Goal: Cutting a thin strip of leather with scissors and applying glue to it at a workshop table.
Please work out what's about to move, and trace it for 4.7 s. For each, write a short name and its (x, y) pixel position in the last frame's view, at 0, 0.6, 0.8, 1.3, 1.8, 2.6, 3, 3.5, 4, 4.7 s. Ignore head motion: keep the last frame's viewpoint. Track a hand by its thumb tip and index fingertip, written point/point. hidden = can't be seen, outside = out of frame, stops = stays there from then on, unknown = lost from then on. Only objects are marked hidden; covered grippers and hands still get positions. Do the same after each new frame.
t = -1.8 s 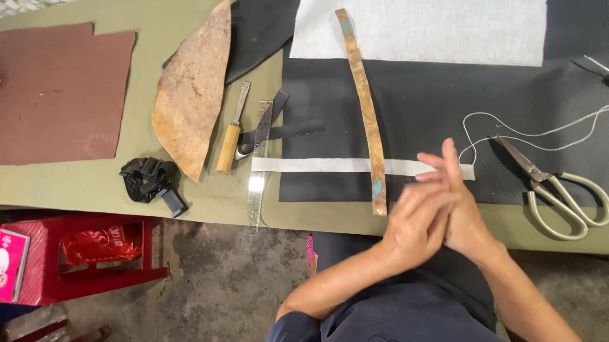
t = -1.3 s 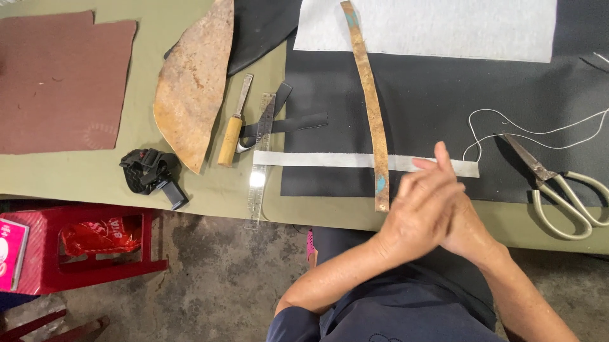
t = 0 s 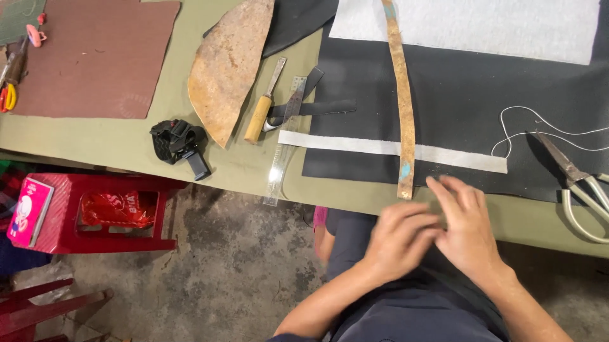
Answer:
glue bottle with orange cap: hidden hidden hidden outside outside outside (584, 138) (560, 169) outside (601, 104)
large metal scissors: (578, 181) (578, 181) (578, 181) (578, 181) (578, 181) (578, 181) (576, 188) (568, 180) (606, 176) (600, 167)
wooden-handled awl: outside outside outside outside outside (592, 181) hidden hidden hidden hidden
left hand: (433, 228)/(435, 218) (337, 214)/(342, 210) (339, 212)/(343, 210) (353, 205)/(353, 205) (337, 206)/(334, 208) (332, 232)/(326, 241) (383, 199)/(381, 207) (431, 129)/(399, 99) (386, 132)/(386, 103) (354, 131)/(349, 120)
right hand: (442, 220)/(431, 181) (501, 183)/(504, 188) (493, 182)/(496, 188) (516, 177)/(519, 180) outside unknown

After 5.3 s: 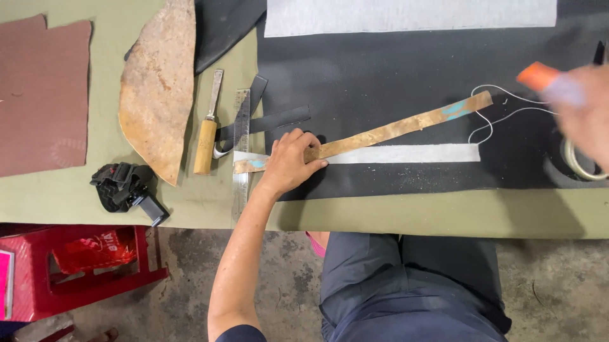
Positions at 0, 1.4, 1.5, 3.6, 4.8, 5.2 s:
long tan leather strip: (366, 139) (371, 91) (367, 90) (370, 124) (397, 144) (399, 145)
white fabric strip with string: (360, 155) (357, 124) (358, 127) (397, 140) (402, 147) (404, 146)
glue bottle with orange cap: hidden (467, 129) (470, 128) hidden (532, 89) (531, 91)
left hand: (323, 164)/(316, 152) (323, 146)/(318, 143) (320, 144)/(313, 144) (329, 157)/(324, 133) (346, 155)/(349, 140) (354, 154)/(350, 142)

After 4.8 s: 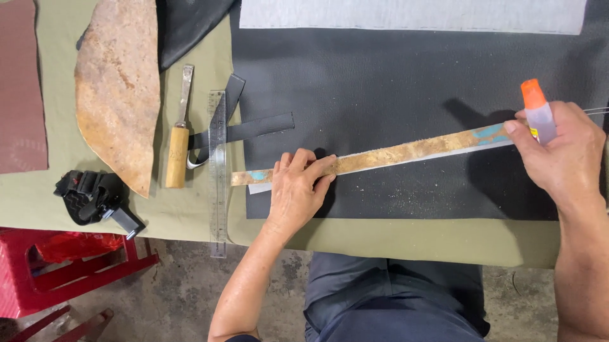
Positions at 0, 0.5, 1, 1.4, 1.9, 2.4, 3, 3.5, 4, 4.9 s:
glue bottle with orange cap: (539, 116) (537, 117) (536, 117) (536, 116) (535, 115) (527, 117) (528, 120) (526, 122) (521, 122) (477, 163)
left hand: (329, 173)/(332, 158) (338, 173)/(333, 160) (302, 182)/(305, 174) (275, 182)/(271, 177) (285, 184)/(274, 178) (309, 177)/(281, 172) (425, 183)/(424, 155) (434, 187)/(436, 153) (443, 188)/(439, 153) (451, 200)/(452, 165)

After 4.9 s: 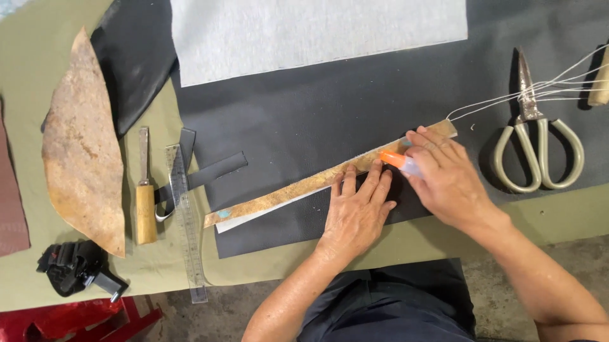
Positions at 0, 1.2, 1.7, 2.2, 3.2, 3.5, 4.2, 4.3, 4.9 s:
glue bottle with orange cap: (408, 165) (403, 175) (403, 176) (398, 175) (426, 148) (425, 151) (394, 124) (374, 104) (366, 126)
right hand: (403, 171)/(410, 154) (401, 180)/(392, 168) (397, 180)/(390, 164) (396, 178)/(391, 166) (410, 152)/(423, 145) (409, 156)/(421, 148) (384, 132)/(391, 115) (372, 114)/(371, 97) (347, 237)/(366, 190)

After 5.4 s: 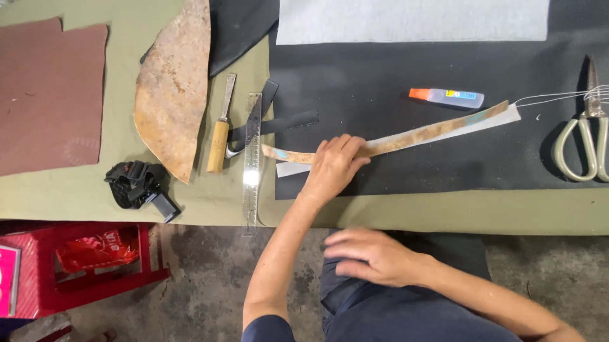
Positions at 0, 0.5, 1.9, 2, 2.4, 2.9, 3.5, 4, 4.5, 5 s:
long tan leather strip: (390, 144) (438, 156) (354, 161) (358, 163) (358, 166) (371, 156) (366, 175) (352, 174) (373, 163) (378, 165)
left hand: (367, 163)/(364, 149) (385, 185)/(383, 169) (368, 167)/(364, 159) (371, 169)/(366, 160) (370, 172)/(366, 161) (376, 163)/(370, 161) (329, 170)/(323, 175) (311, 175)/(305, 179) (331, 173)/(313, 152) (451, 205)/(455, 195)
right hand: (341, 262)/(331, 253) (423, 169)/(420, 172) (431, 160)/(430, 143) (431, 157)/(432, 135) (425, 171)/(432, 178) (406, 189)/(414, 197) (401, 185)/(407, 186) (406, 170)/(412, 176) (434, 164)/(438, 173) (422, 189)/(444, 149)

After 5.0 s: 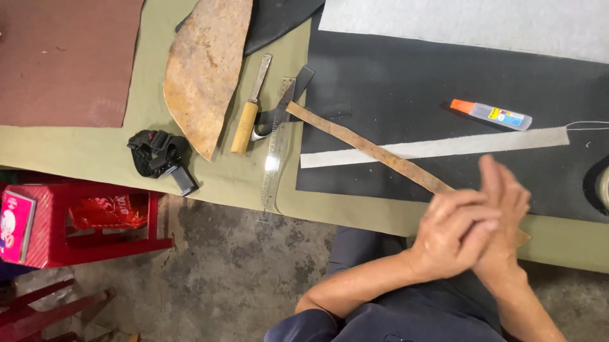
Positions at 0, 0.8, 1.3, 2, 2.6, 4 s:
long tan leather strip: (404, 168) (404, 168) (404, 168) (406, 167) (429, 159) (404, 119)
large metal scissors: (604, 188) (604, 188) outside (539, 198) (545, 210) (493, 227)
left hand: (488, 220)/(494, 211) (479, 225)/(487, 225) (472, 204)/(481, 201) (448, 230)/(451, 225) (464, 268)/(469, 258) (434, 210)/(443, 171)
right hand: (455, 200)/(487, 160) outside outside (495, 223)/(530, 224) (515, 239)/(526, 236) (483, 247)/(452, 234)

